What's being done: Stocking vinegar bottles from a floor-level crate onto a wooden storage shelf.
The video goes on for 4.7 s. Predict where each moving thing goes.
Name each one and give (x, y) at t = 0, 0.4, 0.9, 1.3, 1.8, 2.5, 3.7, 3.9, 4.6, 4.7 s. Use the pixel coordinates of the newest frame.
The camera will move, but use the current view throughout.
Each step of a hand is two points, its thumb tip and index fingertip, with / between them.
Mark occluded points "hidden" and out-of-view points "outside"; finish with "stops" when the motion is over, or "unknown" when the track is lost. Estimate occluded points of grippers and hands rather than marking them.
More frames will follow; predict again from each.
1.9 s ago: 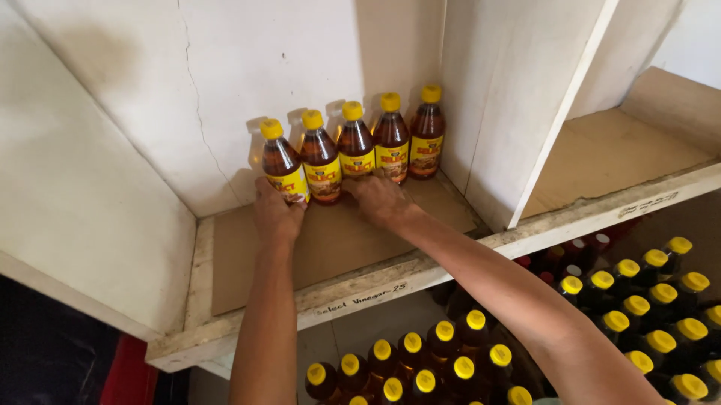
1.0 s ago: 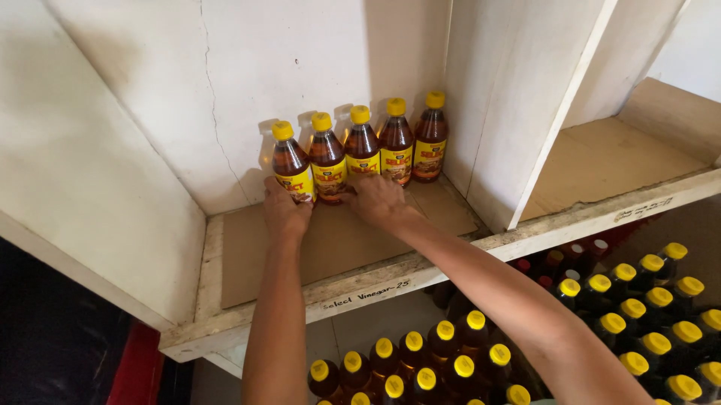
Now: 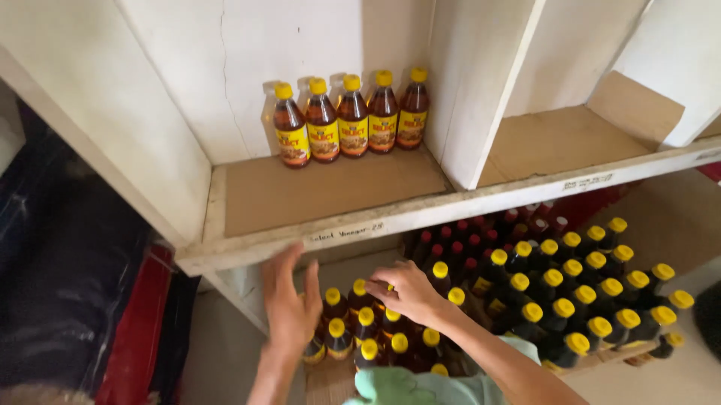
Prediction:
yellow-capped amber vinegar bottle: hidden hidden (388, 392) (390, 396) (388, 391) (376, 386) (397, 305) (397, 295) (399, 272) (399, 267)
left hand: (312, 265)/(298, 249) (333, 375)/(314, 362) (392, 399)/(351, 365) (400, 397)/(383, 368) (399, 390)/(383, 370) (388, 380)/(358, 357) (364, 308)/(394, 297) (361, 299)/(394, 289) (435, 293)/(393, 262) (431, 283)/(391, 258)
right hand: (368, 289)/(374, 287) (381, 316)/(386, 317) (394, 388)/(406, 379) outside (389, 387)/(389, 385) (373, 390)/(367, 359) (423, 270)/(401, 271) (464, 279)/(436, 249) (446, 251)/(407, 255) (456, 252)/(419, 257)

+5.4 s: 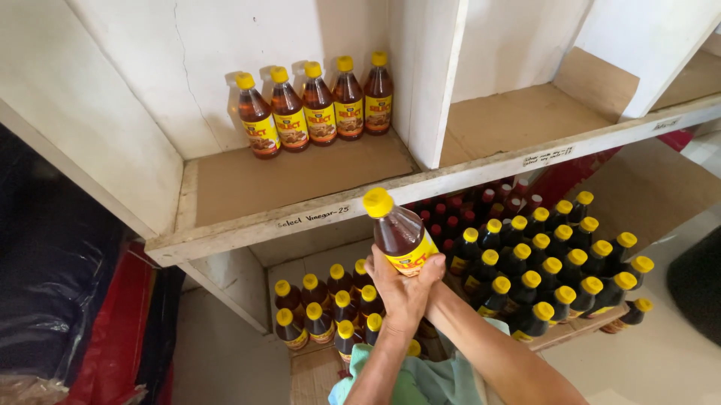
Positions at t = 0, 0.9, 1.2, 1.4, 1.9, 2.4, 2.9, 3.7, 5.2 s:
yellow-capped amber vinegar bottle: (403, 237) (392, 249) (399, 242) (387, 235) (394, 261) (387, 269) (394, 272) (367, 265) (404, 256)
left hand: (445, 262)/(406, 237) (424, 264)/(387, 235) (432, 263)/(393, 234) (422, 262)/(386, 244) (422, 287)/(377, 261) (416, 297)/(383, 273) (420, 301)/(375, 268) (370, 282)/(367, 257) (444, 280)/(408, 235)
right hand: (412, 236)/(397, 240) (428, 226)/(389, 233) (393, 250)/(372, 259) (410, 231)/(392, 235) (382, 241)/(386, 236) (414, 222)/(403, 219) (387, 247)/(402, 227) (427, 224)/(397, 237) (435, 219)/(423, 238)

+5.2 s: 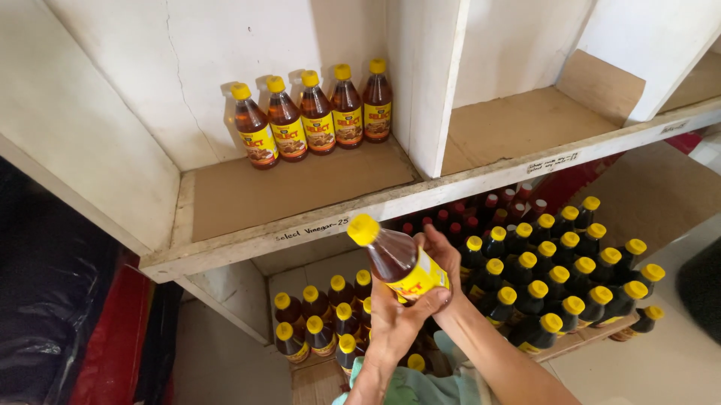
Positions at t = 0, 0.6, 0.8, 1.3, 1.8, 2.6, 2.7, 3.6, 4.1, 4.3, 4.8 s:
yellow-capped amber vinegar bottle: (403, 264) (355, 235) (338, 221) (329, 234) (327, 285) (305, 251) (298, 239) (241, 189) (219, 158) (217, 151) (206, 137)
left hand: (444, 291)/(407, 243) (387, 252)/(346, 224) (366, 243)/(330, 215) (346, 255)/(316, 225) (347, 322)/(341, 257) (321, 268)/(314, 242) (318, 251)/(305, 231) (280, 213)/(237, 189) (252, 171)/(223, 161) (248, 167)/(212, 156) (237, 151)/(201, 141)
right hand: (435, 226)/(423, 246) (393, 242)/(366, 243) (375, 250)/(358, 254) (315, 261)/(334, 196) (336, 234)/(343, 238) (372, 208)/(356, 220) (369, 208)/(346, 215) (235, 204)/(258, 150) (270, 173)/(255, 149) (270, 188)/(258, 164) (271, 195)/(264, 182)

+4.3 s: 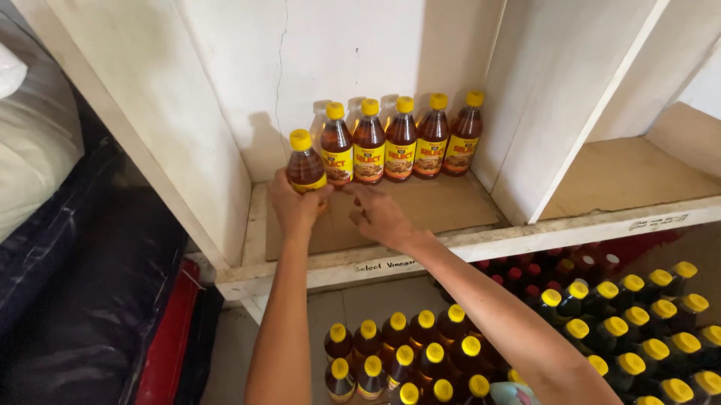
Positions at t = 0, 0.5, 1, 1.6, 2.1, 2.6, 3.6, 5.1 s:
yellow-capped amber vinegar bottle: (306, 169) (293, 151) (298, 147) (299, 144) (298, 143) (299, 143) (317, 170) (317, 170)
left hand: (329, 187)/(298, 172) (317, 169)/(283, 155) (314, 165)/(284, 147) (312, 163)/(282, 144) (332, 175)/(262, 142) (335, 176)/(264, 145) (308, 182)/(267, 159) outside
right hand: (353, 213)/(345, 186) (353, 220)/(345, 205) (358, 224)/(349, 209) (367, 224)/(359, 211) (387, 202)/(372, 178) (382, 188)/(364, 169) (409, 225)/(395, 194) (453, 364)/(456, 369)

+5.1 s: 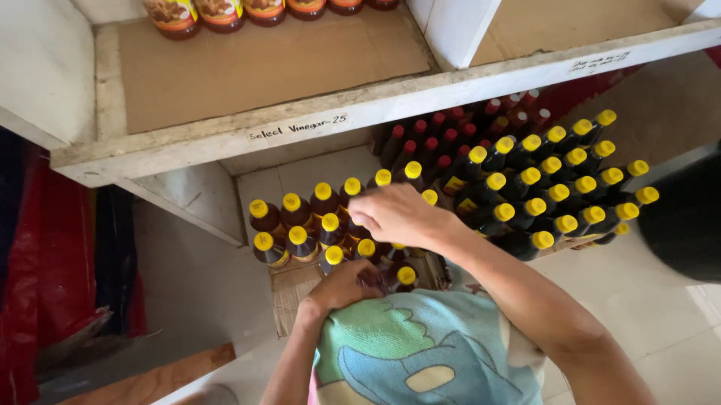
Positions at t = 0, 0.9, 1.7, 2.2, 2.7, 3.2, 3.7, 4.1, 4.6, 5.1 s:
yellow-capped amber vinegar bottle: (406, 281) (412, 271) (386, 183) (375, 169) (380, 181) (385, 175) (393, 197) (381, 168) (391, 155) (420, 154)
left hand: (380, 297)/(382, 276) (414, 282)/(420, 259) (368, 159)/(365, 126) (399, 155)/(363, 127) (380, 161)/(391, 150) (357, 180)/(373, 147) (353, 183)/(385, 180) (331, 168)/(369, 157) (448, 178)/(385, 139) (474, 190)/(419, 145)
right hand: (363, 214)/(366, 219) (378, 220)/(373, 212) (380, 218)/(382, 165) (365, 202)/(379, 159) (363, 226)/(371, 159) (423, 155)/(386, 156) (427, 144)/(393, 151) (445, 140)/(396, 139) (469, 125)/(432, 152) (417, 152)/(396, 145)

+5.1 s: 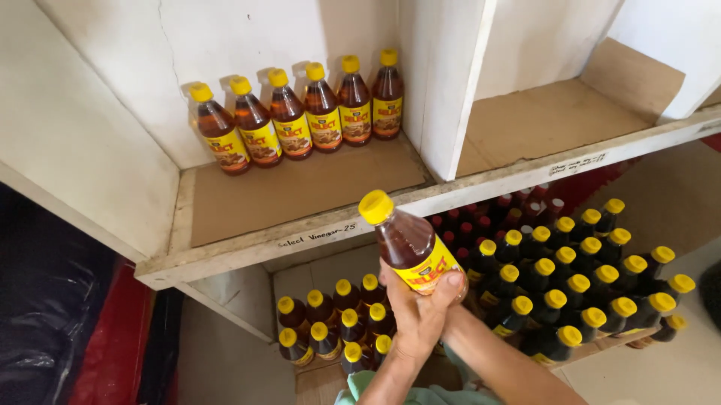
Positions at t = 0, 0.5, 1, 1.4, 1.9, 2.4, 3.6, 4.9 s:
yellow-capped amber vinegar bottle: (415, 250) (392, 244) (415, 242) (375, 243) (395, 267) (378, 278) (207, 184) (177, 145)
left hand: (459, 279)/(411, 243) (434, 269)/(391, 239) (446, 278)/(414, 237) (405, 274)/(369, 238) (417, 303)/(397, 263) (400, 312)/(381, 264) (241, 208)/(192, 189) (208, 168)/(151, 157)
right hand: (415, 248)/(398, 242) (433, 220)/(389, 227) (436, 222)/(416, 227) (381, 263)/(380, 218) (415, 223)/(407, 232) (378, 231)/(368, 211) (240, 224)/(228, 160) (225, 213)/(203, 175)

